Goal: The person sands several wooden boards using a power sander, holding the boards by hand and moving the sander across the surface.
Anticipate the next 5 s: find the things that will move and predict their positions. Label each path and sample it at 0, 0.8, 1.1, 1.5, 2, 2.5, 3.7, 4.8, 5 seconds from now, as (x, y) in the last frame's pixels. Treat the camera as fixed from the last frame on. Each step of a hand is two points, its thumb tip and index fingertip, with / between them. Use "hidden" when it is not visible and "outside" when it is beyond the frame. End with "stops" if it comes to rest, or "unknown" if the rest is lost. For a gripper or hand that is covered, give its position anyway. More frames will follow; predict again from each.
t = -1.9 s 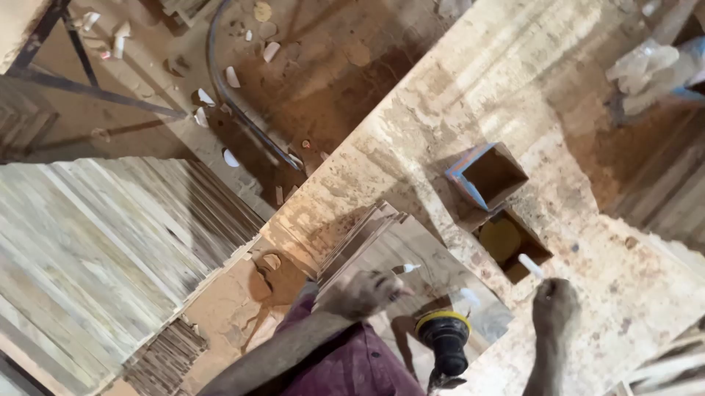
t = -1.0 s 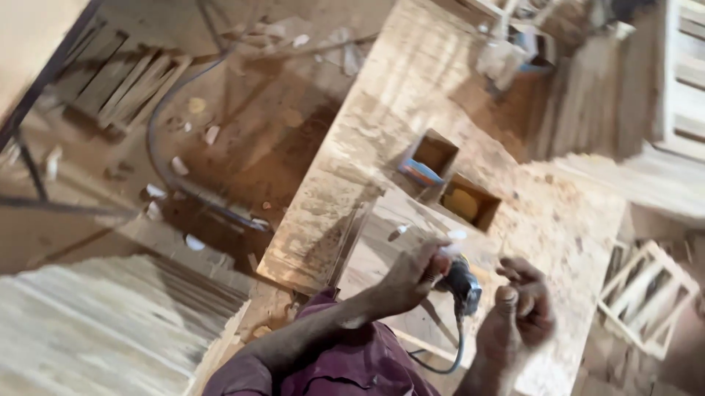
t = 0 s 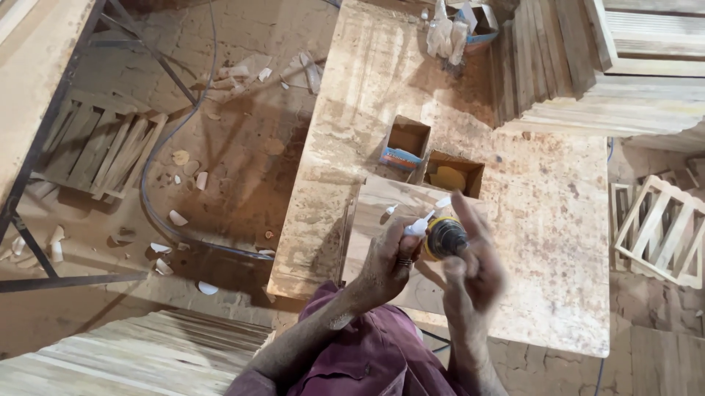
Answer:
small white glue bottle: (416, 228) (413, 232) (417, 234) (414, 248) (410, 264) (403, 247) (345, 249) (393, 238) (401, 241)
small white glue nozzle: (391, 209) (391, 209) (391, 209) (391, 209) (391, 209) (391, 209) (391, 209) (402, 233) (414, 236)
left hand: (417, 239)/(423, 227) (416, 239)/(421, 232) (419, 241)/(424, 233) (414, 240)/(418, 232) (406, 250)/(409, 268) (385, 235)/(406, 253) (337, 251)/(358, 245) (397, 243)/(396, 231) (401, 245)/(401, 233)
right hand: (446, 253)/(446, 228) (429, 271)/(474, 216) (440, 255)/(463, 193) (418, 222)/(440, 241) (409, 275)/(416, 258) (426, 250)/(433, 236) (391, 214)/(385, 201) (408, 242)/(400, 225) (412, 248)/(409, 227)

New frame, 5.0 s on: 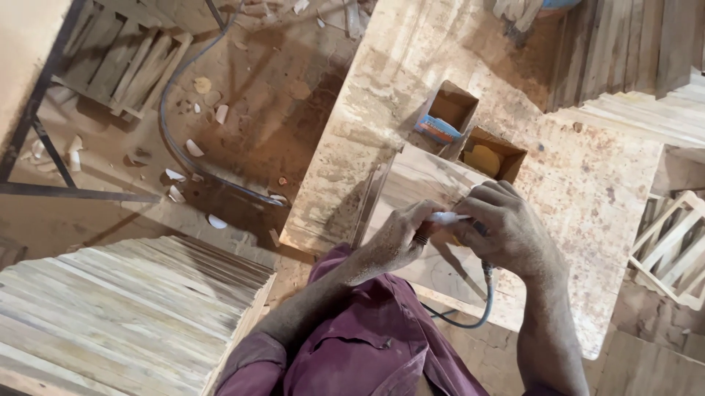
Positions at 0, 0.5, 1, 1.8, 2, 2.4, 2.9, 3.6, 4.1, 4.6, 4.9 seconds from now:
small white glue bottle: (441, 219) (444, 214) (447, 207) (452, 221) (456, 201) (468, 195) (480, 224) (460, 221) (447, 233) (400, 226) (407, 233)
small white glue bottle: (490, 183) (490, 183) (490, 183) (490, 183) (490, 183) (490, 183) (490, 183) (490, 183) (490, 183) (490, 183) (502, 173)
small white glue nozzle: (458, 218) (461, 210) (465, 200) (474, 212) (480, 192) (486, 190) (483, 202) (479, 218) (462, 231) hidden hidden
left hand: (439, 223)/(442, 211) (442, 221)/(454, 207) (447, 218)/(459, 202) (454, 227)/(476, 200) (460, 208)/(471, 184) (471, 211)/(477, 183) (465, 228)/(473, 227) (441, 235)/(454, 226) (446, 235)/(454, 221) (410, 228)/(410, 223) (417, 234)/(414, 229)
right hand: (451, 230)/(454, 207) (457, 218)/(451, 211) (464, 214)/(459, 200) (475, 234)/(447, 215) (466, 202)/(446, 183) (475, 201)/(454, 179) (492, 238)/(459, 216) (472, 223)/(446, 223) (460, 231)/(436, 216) (475, 193)/(483, 172) (481, 173)/(483, 168)

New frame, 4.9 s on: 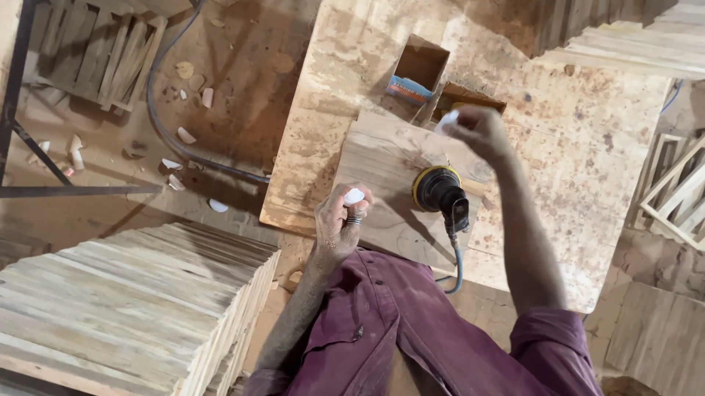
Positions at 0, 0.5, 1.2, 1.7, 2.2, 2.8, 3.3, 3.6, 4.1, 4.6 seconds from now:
small white glue bottle: (354, 197) (351, 206) (380, 208) (425, 192) (414, 193) (420, 201) (430, 207) (426, 202) (426, 204) (431, 209)
small white glue bottle: (447, 122) (529, 82) hidden hidden hidden hidden hidden hidden hidden hidden
left hand: (364, 197)/(361, 192) (365, 207)/(360, 198) (385, 214)/(385, 196) (419, 191)/(428, 177) (398, 182)/(406, 168) (401, 190)/(413, 177) (415, 201)/(422, 187) (409, 195)/(418, 182) (413, 195)/(422, 184) (418, 199)/(429, 186)
right hand: (444, 130)/(447, 125) (535, 81)/(536, 62) (450, 101)/(440, 117) (422, 200)/(414, 182) (408, 199)/(411, 178) (422, 210)/(406, 200) (435, 217)/(417, 216) (416, 209)/(419, 195) (439, 211)/(419, 202) (446, 209)/(424, 202)

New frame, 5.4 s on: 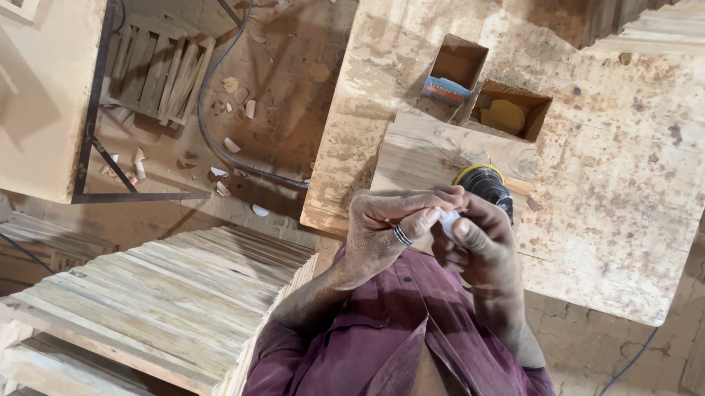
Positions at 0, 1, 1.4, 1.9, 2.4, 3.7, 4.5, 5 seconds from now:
small white glue bottle: (451, 223) (460, 220) (460, 217) (453, 210) (459, 212) (448, 205) stops
left hand: (432, 213)/(446, 203) (438, 214)/(450, 201) (438, 209)/(450, 192) (433, 205)/(442, 197) (440, 208)/(447, 193) (431, 203)/(441, 189) (437, 202)/(447, 188) (443, 201)/(445, 184)
right hand: (463, 222)/(446, 212) (467, 228)/(453, 220) (448, 232)/(463, 218) (438, 209)/(458, 212) (460, 219)/(469, 203) (458, 215)/(451, 205) (457, 218)/(454, 206) (462, 212)/(455, 203)

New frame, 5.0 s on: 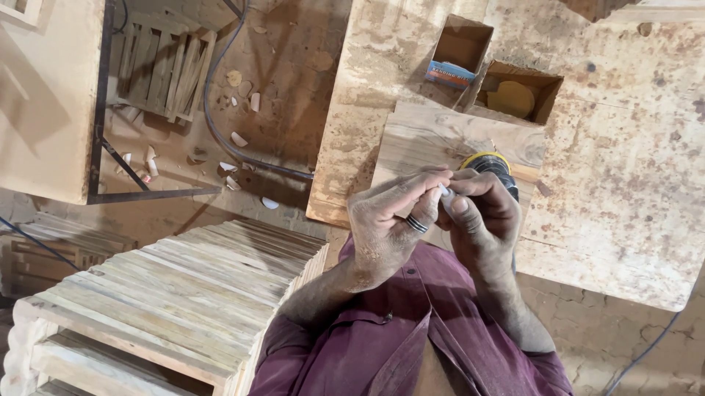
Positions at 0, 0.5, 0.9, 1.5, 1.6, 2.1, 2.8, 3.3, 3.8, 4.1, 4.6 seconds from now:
black and yellow power sander: (490, 174) (490, 174) (490, 174) (459, 173) (458, 173) (461, 168) (461, 166) (442, 140) (449, 168) (492, 132) (476, 139)
small white glue bottle: (447, 196) (414, 185) (362, 171) (396, 95) (411, 80) (442, 74) (431, 61) (431, 61) hidden hidden hidden
left hand: (442, 190)/(443, 172) (320, 162)/(330, 163) (366, 182)/(373, 167) (400, 108)/(400, 100) (415, 92)/(417, 82) (441, 75)/(441, 84) (425, 82)/(418, 82) (458, 137)/(452, 133) (467, 204)/(476, 201) (527, 149)/(531, 153) (515, 156)/(517, 163)
right hand: (463, 201)/(457, 191) (427, 191)/(414, 183) (370, 189)/(381, 168) (449, 197)/(486, 177) (447, 199)/(484, 179) (450, 204)/(484, 180) (448, 200)/(478, 177) (421, 167)/(437, 150) (424, 193)/(433, 180) (480, 147)/(488, 140) (468, 148)/(481, 140)

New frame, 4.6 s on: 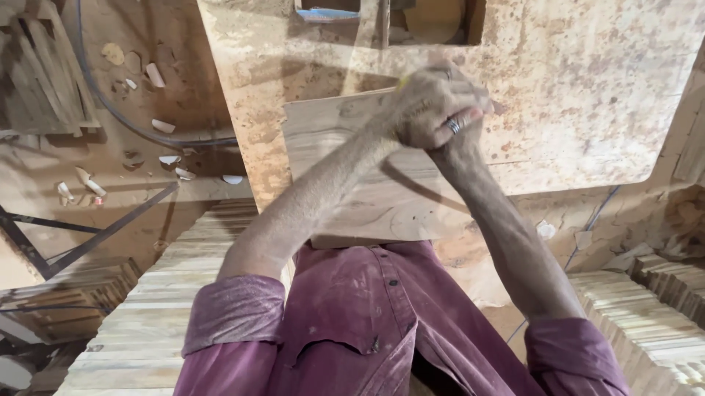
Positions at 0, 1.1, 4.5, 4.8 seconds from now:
black and yellow power sander: (424, 99) hidden (394, 127) hidden
left hand: (479, 111)/(484, 109) (415, 77)/(421, 75) (435, 147)/(449, 135) unknown
right hand: (419, 79)/(433, 60) (366, 74)/(378, 72) (413, 128)/(420, 107) (387, 96)/(391, 71)

